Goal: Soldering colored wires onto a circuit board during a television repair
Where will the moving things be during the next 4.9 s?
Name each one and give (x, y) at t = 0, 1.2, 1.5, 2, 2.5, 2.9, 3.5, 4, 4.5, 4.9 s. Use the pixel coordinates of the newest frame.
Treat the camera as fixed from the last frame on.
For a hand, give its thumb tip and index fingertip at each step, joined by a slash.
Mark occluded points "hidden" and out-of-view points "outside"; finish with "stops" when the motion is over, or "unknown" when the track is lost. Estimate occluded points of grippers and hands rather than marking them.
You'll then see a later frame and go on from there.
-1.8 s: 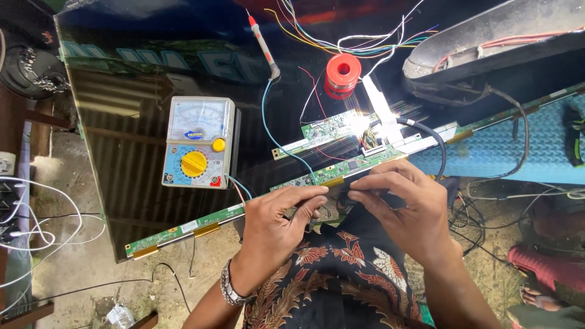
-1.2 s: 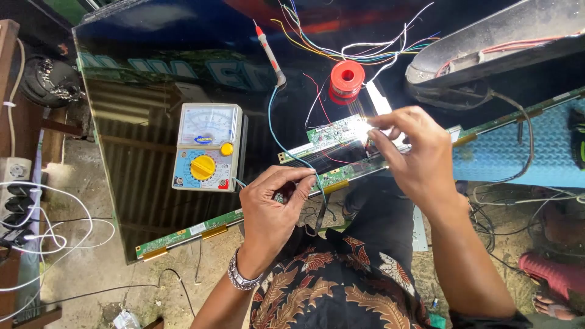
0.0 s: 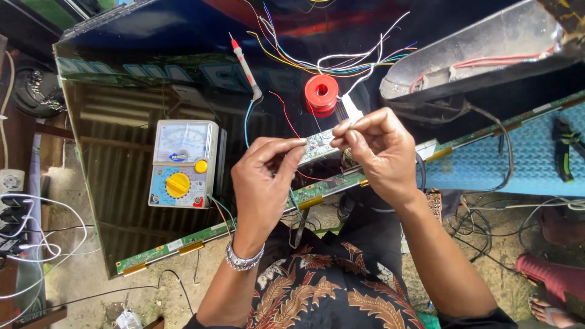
blue soldering iron: hidden hidden outside outside (505, 261) (445, 252) (427, 254) (419, 251) stops
thin black wire: (319, 139) (356, 156) (357, 168) (354, 167) (350, 167) (348, 170) stops
left hand: (305, 149)/(305, 143) (346, 165)/(345, 163) (351, 175)/(348, 172) (352, 172)/(349, 169) (343, 174)/(340, 172) stops
right hand: (344, 134)/(349, 131) (367, 163)/(367, 156) outside unknown

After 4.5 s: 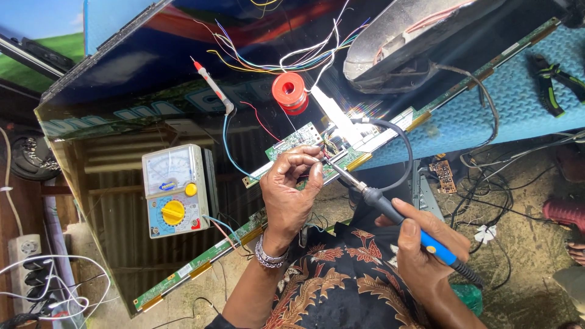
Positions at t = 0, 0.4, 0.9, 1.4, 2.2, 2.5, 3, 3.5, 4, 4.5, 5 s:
blue soldering iron: (399, 217) (400, 217) (399, 216) (399, 216) (399, 217) (398, 216) (399, 218) (398, 217) (397, 218) (558, 260) (577, 270)
left hand: (320, 165)/(318, 163) (321, 165)/(318, 163) (320, 165)/(318, 164) (321, 165)/(318, 164) (321, 165)/(318, 165) (320, 165)/(317, 165) (319, 165)/(316, 165) (320, 165)/(318, 165) (319, 166)/(316, 165) (320, 163)/(322, 162) (316, 186)/(311, 185)
right hand: (407, 219)/(396, 202) (408, 218)/(397, 200) (408, 218)/(396, 201) (408, 218)/(395, 200) (405, 220)/(396, 200) (404, 219)/(395, 200) (404, 220)/(395, 200) (403, 219)/(395, 200) (402, 219)/(394, 201) (582, 264)/(565, 243) (564, 261)/(552, 251)

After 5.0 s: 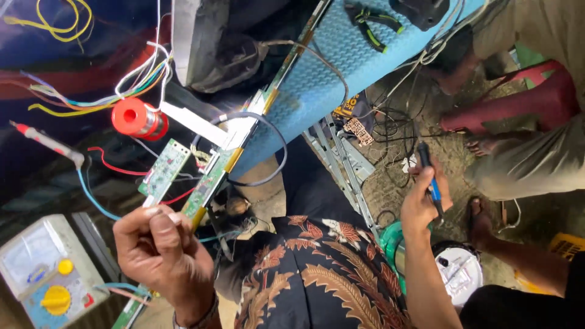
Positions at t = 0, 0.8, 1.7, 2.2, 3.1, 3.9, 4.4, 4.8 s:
blue soldering iron: (430, 174) (239, 248) (235, 242) (300, 198) (203, 183) (204, 194) (182, 171) (189, 170)
thin black wire: hidden (66, 289) (74, 280) (113, 257) (174, 222) (176, 217) (160, 201) (171, 189)
left hand: (161, 212)/(157, 213) (68, 304)/(71, 294) (75, 286)/(76, 280) (118, 269)/(100, 261) (171, 236)/(165, 234) (167, 225)/(168, 224) (157, 214)/(155, 214) (177, 195)/(173, 196)
right hand: (429, 168)/(422, 163) (229, 266)/(234, 260) (227, 275)/(233, 250) (289, 231)/(312, 206) (184, 205)/(190, 190) (190, 207)/(188, 204) (165, 188)/(161, 180) (178, 190)/(171, 182)

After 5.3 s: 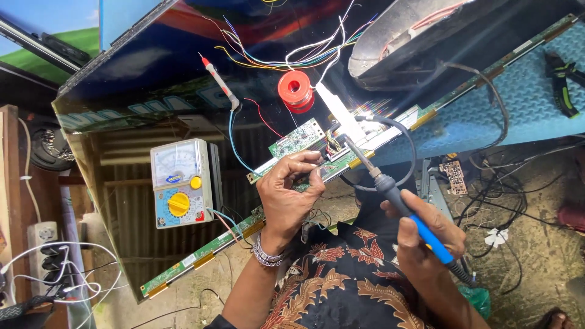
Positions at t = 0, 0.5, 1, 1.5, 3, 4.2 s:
blue soldering iron: (405, 210) (394, 217) (388, 218) (387, 219) (389, 218) (439, 226)
right hand: (406, 219)/(406, 193) (402, 220)/(393, 202) (397, 222)/(387, 205) (395, 223)/(386, 205) (397, 223)/(388, 206) (449, 229)/(442, 206)

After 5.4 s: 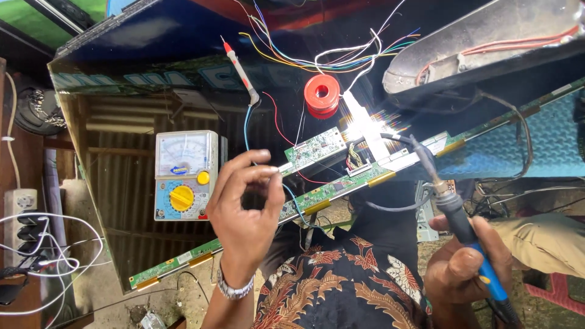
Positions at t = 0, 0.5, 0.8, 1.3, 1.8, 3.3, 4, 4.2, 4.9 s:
blue soldering iron: (469, 240) (379, 232) (374, 237) (400, 239) (394, 234) (420, 169) (423, 168) (416, 162) (419, 194)
thin black wire: (285, 175) (318, 247) (311, 250) (354, 251) (351, 240) (333, 153) (331, 163) (331, 162) (308, 148)
left hand: (277, 177)/(277, 174) (274, 257)/(275, 255) (263, 257)/(264, 254) (346, 256)/(344, 252) (346, 244)/(346, 241) (325, 152)/(327, 146) (322, 142)/(322, 137) (321, 140)/(322, 136) (303, 148)/(304, 146)
right hand: (473, 251)/(481, 225) (342, 257)/(359, 250) (335, 262)/(351, 255) (357, 264)/(379, 259) (366, 256)/(371, 250) (393, 187)/(397, 181) (429, 163)/(415, 148) (418, 151)/(404, 154) (417, 196)/(413, 170)

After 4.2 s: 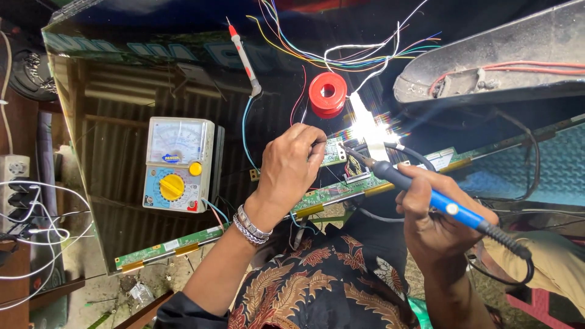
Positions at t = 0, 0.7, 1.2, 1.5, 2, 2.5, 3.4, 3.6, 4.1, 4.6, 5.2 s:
blue soldering iron: (416, 187) (415, 223) (417, 217) (412, 199) (408, 183) (405, 180) (398, 180) (399, 181) (399, 183) (398, 182) (389, 184)
thin black wire: (329, 169) (305, 158) (327, 147) (328, 143) stops
left hand: (320, 145)/(322, 142) (299, 157)/(301, 155) (321, 148)/(324, 146) (320, 145)/(323, 142) stops
right hand: (420, 176)/(405, 176) (413, 225)/(412, 196) (416, 211)/(409, 191) (410, 185)/(397, 177) (406, 169)/(392, 165) (403, 166)/(389, 164) (397, 166)/(385, 163) (397, 167)/(385, 164) (400, 168)/(386, 164) (399, 168)/(386, 163) (388, 171)/(381, 167)

